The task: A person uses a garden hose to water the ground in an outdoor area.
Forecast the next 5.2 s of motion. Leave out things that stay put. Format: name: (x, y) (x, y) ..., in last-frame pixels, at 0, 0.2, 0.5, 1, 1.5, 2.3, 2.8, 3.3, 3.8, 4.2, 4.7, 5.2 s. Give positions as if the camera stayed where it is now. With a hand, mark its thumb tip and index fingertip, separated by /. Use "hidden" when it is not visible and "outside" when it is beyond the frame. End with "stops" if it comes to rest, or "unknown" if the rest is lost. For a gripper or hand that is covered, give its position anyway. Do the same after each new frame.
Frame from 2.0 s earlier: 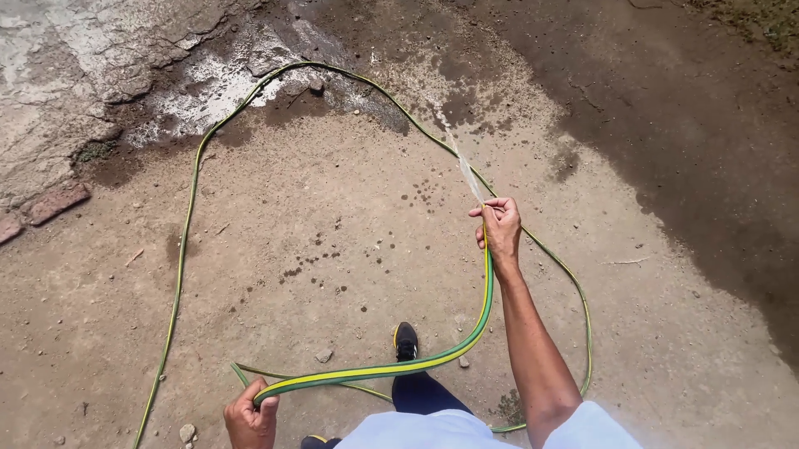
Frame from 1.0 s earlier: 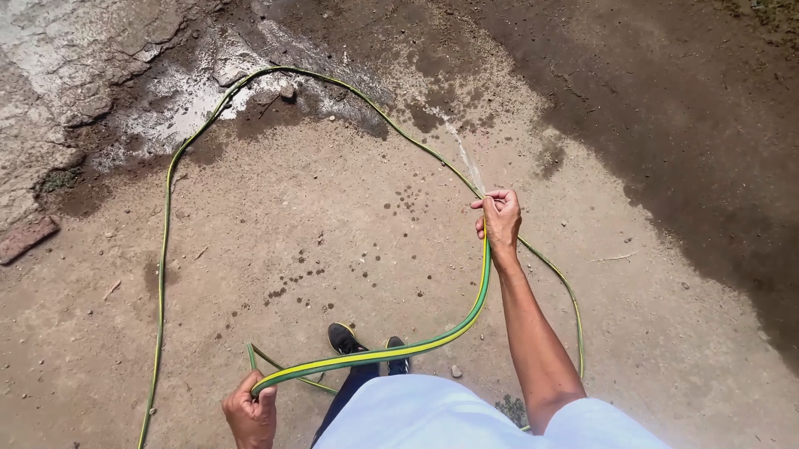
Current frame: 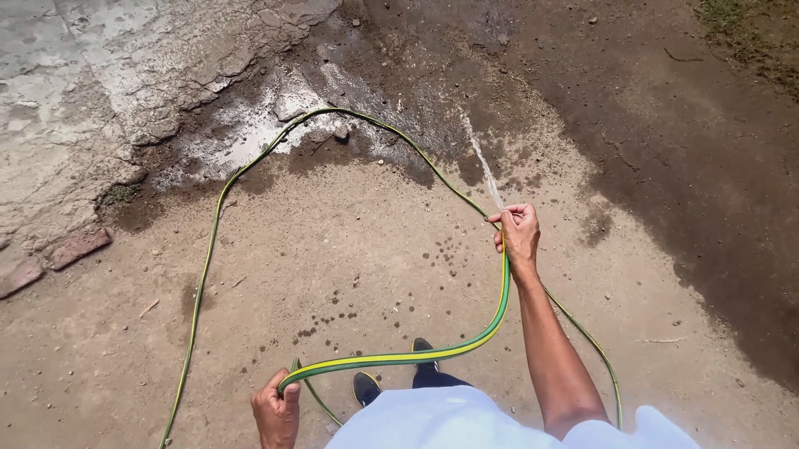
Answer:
green and yellow garden hose: (431, 355) (434, 344) (451, 338) (451, 347) (441, 340) (442, 363) (460, 380) (474, 387) (450, 377) (451, 371) (447, 363) (443, 358)
left hand: (293, 383)/(290, 396) (291, 376)/(296, 388) (311, 372)/(313, 380) (308, 370)/(313, 377) (296, 371)/(307, 371) (300, 378)/(306, 381) (328, 369)/(327, 367) (346, 363)/(336, 374) (327, 375)/(321, 387) (327, 372)/(325, 382) (323, 364)/(327, 366) (320, 364)/(327, 371)
right hand: (501, 209)/(504, 205) (495, 168)/(499, 167) (517, 183)/(520, 182) (505, 182)/(509, 182) (487, 173)/(491, 172) (503, 211)/(507, 211) (551, 261)/(554, 262) (565, 280)/(569, 277) (522, 273)/(525, 272) (509, 275)/(511, 274) (503, 268)/(504, 266) (490, 262)/(492, 259)

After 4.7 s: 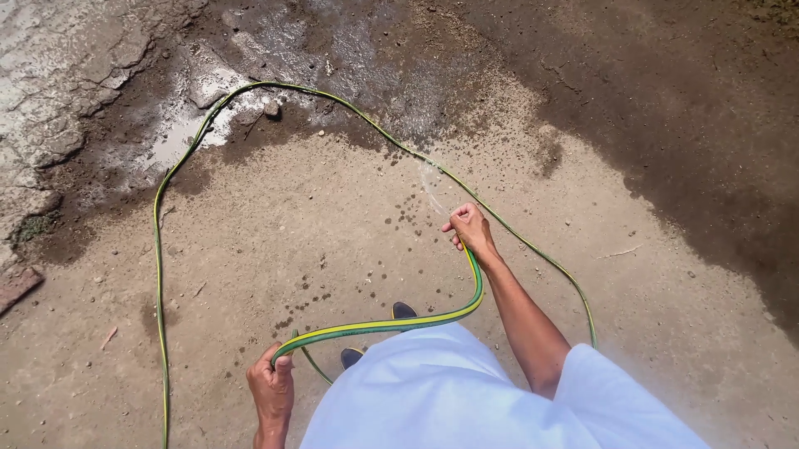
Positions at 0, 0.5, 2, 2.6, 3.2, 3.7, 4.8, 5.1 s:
green and yellow garden hose: (412, 323) (408, 319) (416, 335) (428, 327) (428, 309) (439, 341) (451, 333) (446, 326)
left hand: (284, 355)/(295, 354) (280, 357)/(294, 359) (270, 364)/(286, 365) (286, 350)/(288, 359) (286, 328)/(286, 340) (305, 331)/(298, 342) (302, 351)/(303, 356) (300, 354)/(293, 368)
right hand: (452, 218)/(453, 216) (439, 214)/(440, 211) (451, 145)/(453, 143) (497, 168)/(501, 166) (508, 147)/(510, 147) (553, 209)/(556, 208) (546, 169)/(548, 166) (535, 160)/(538, 159)

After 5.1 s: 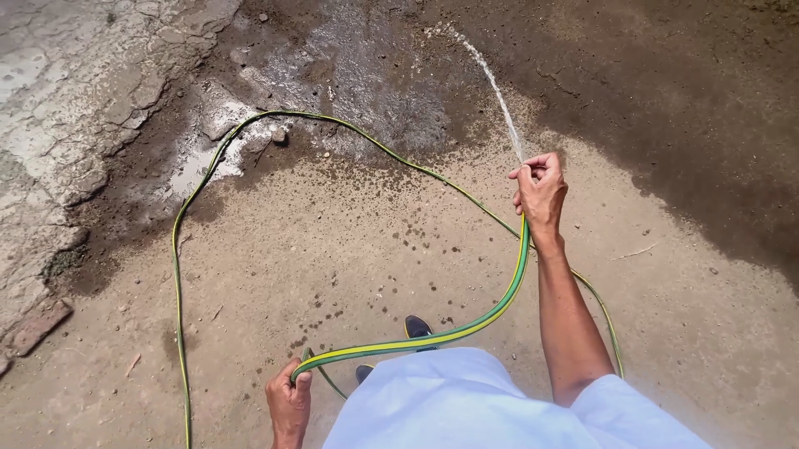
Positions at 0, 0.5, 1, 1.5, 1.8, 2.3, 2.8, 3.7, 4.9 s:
green and yellow garden hose: (449, 335) (470, 319) (492, 297) (485, 284) (494, 298) (511, 379) (569, 376) (688, 359) (711, 385)
left hand: (307, 370)/(303, 385) (326, 354)/(324, 365) (355, 336)/(343, 355) (360, 344)/(353, 361) (382, 353)/(369, 378) (439, 414)/(422, 431) outside (568, 432)/(547, 447) (594, 440)/outside
right hand: (526, 166)/(529, 165) (550, 151)/(550, 149) (565, 149)/(566, 145) (549, 115)/(550, 113) (562, 140)/(565, 136) (610, 207)/(613, 202) (611, 193)/(615, 188) (715, 182)/(717, 177) (748, 230)/(749, 225)

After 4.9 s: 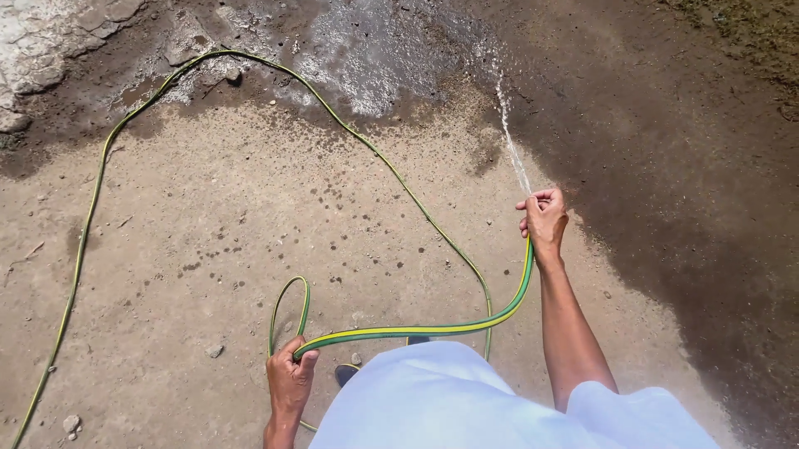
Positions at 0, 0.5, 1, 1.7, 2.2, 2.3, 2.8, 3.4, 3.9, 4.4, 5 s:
green and yellow garden hose: (443, 329) (446, 334) (438, 337) (412, 354) (400, 358) (397, 357) (401, 349) (427, 349) (432, 341) (422, 342) (441, 340)
left hand: (314, 349)/(301, 363) (321, 350)/(305, 364) (316, 355)/(300, 369) (297, 377)/(287, 389) (280, 397)/(279, 403) (276, 401)/(276, 407) (274, 402)/(273, 412) (307, 382)/(295, 396) (309, 371)/(299, 383) (299, 375)/(292, 385) (318, 366)/(304, 381)
right hand: (531, 202)/(533, 198) (542, 227)/(543, 223) (529, 232)/(530, 228) (483, 248)/(485, 246) (452, 236)/(455, 234) (446, 226)/(449, 225) (446, 202)/(449, 200) (494, 228)/(496, 224) (502, 224)/(505, 221) (482, 222)/(485, 220) (531, 213)/(533, 209)

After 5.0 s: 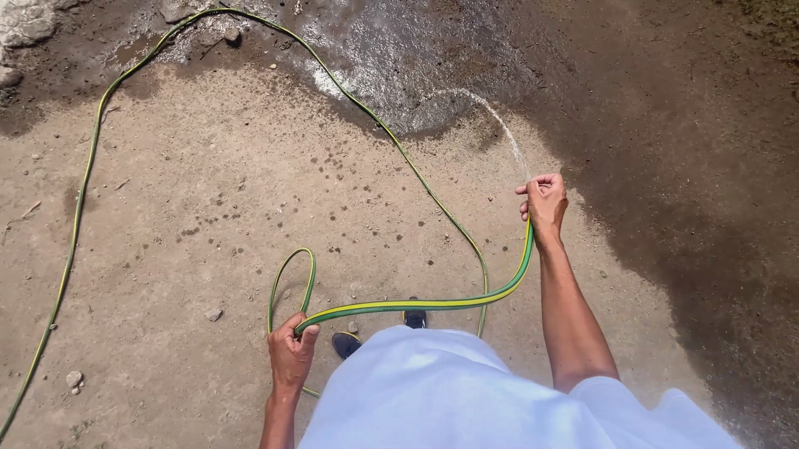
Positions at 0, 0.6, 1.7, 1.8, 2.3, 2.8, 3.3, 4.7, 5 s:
green and yellow garden hose: (439, 304) (452, 299) (457, 304) (458, 305) (428, 313) (418, 334) (405, 367) outside outside
left hand: (317, 325)/(303, 340) (321, 318)/(309, 329) (333, 317)/(310, 329) (333, 316)/(309, 328) (311, 323)/(292, 337) (292, 343)/(272, 353) (279, 370)/(264, 376) outside outside
right hand: (535, 183)/(538, 179) (549, 170)/(551, 166) (568, 197)/(569, 192) (561, 206)/(563, 202) (517, 227)/(519, 224) (536, 234)/(539, 232) (512, 259)/(516, 257) (547, 440)/(551, 440) outside

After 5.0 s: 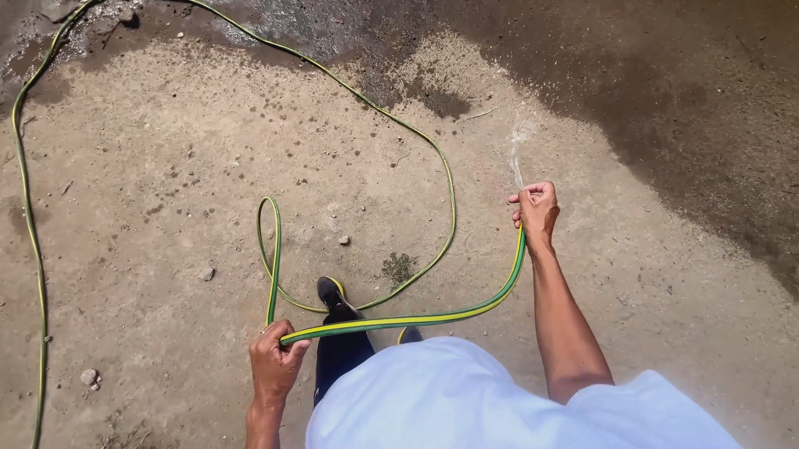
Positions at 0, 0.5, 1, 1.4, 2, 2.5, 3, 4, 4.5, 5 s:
green and yellow garden hose: (427, 319) (411, 343) (299, 348) (284, 341) (257, 333) (184, 322) (191, 318) (199, 323) (218, 333) (201, 333)
left hand: (307, 341)/(288, 349) (289, 354)/(275, 358) (156, 361)/(160, 364) (134, 357)/(142, 359) (119, 345)/(129, 351) (36, 343)/(54, 349) (37, 345)/(72, 345) (43, 347)/(79, 345) (69, 345)/(71, 353) (45, 353)/(65, 357)
right hand: (524, 192)/(528, 188) (513, 210)/(516, 209) (411, 205)/(416, 202) (392, 199)/(396, 197) (371, 182)/(376, 179) (303, 144)/(306, 143) (292, 154)/(292, 147) (301, 168)/(303, 162) (344, 201)/(348, 196) (311, 181)/(311, 176)

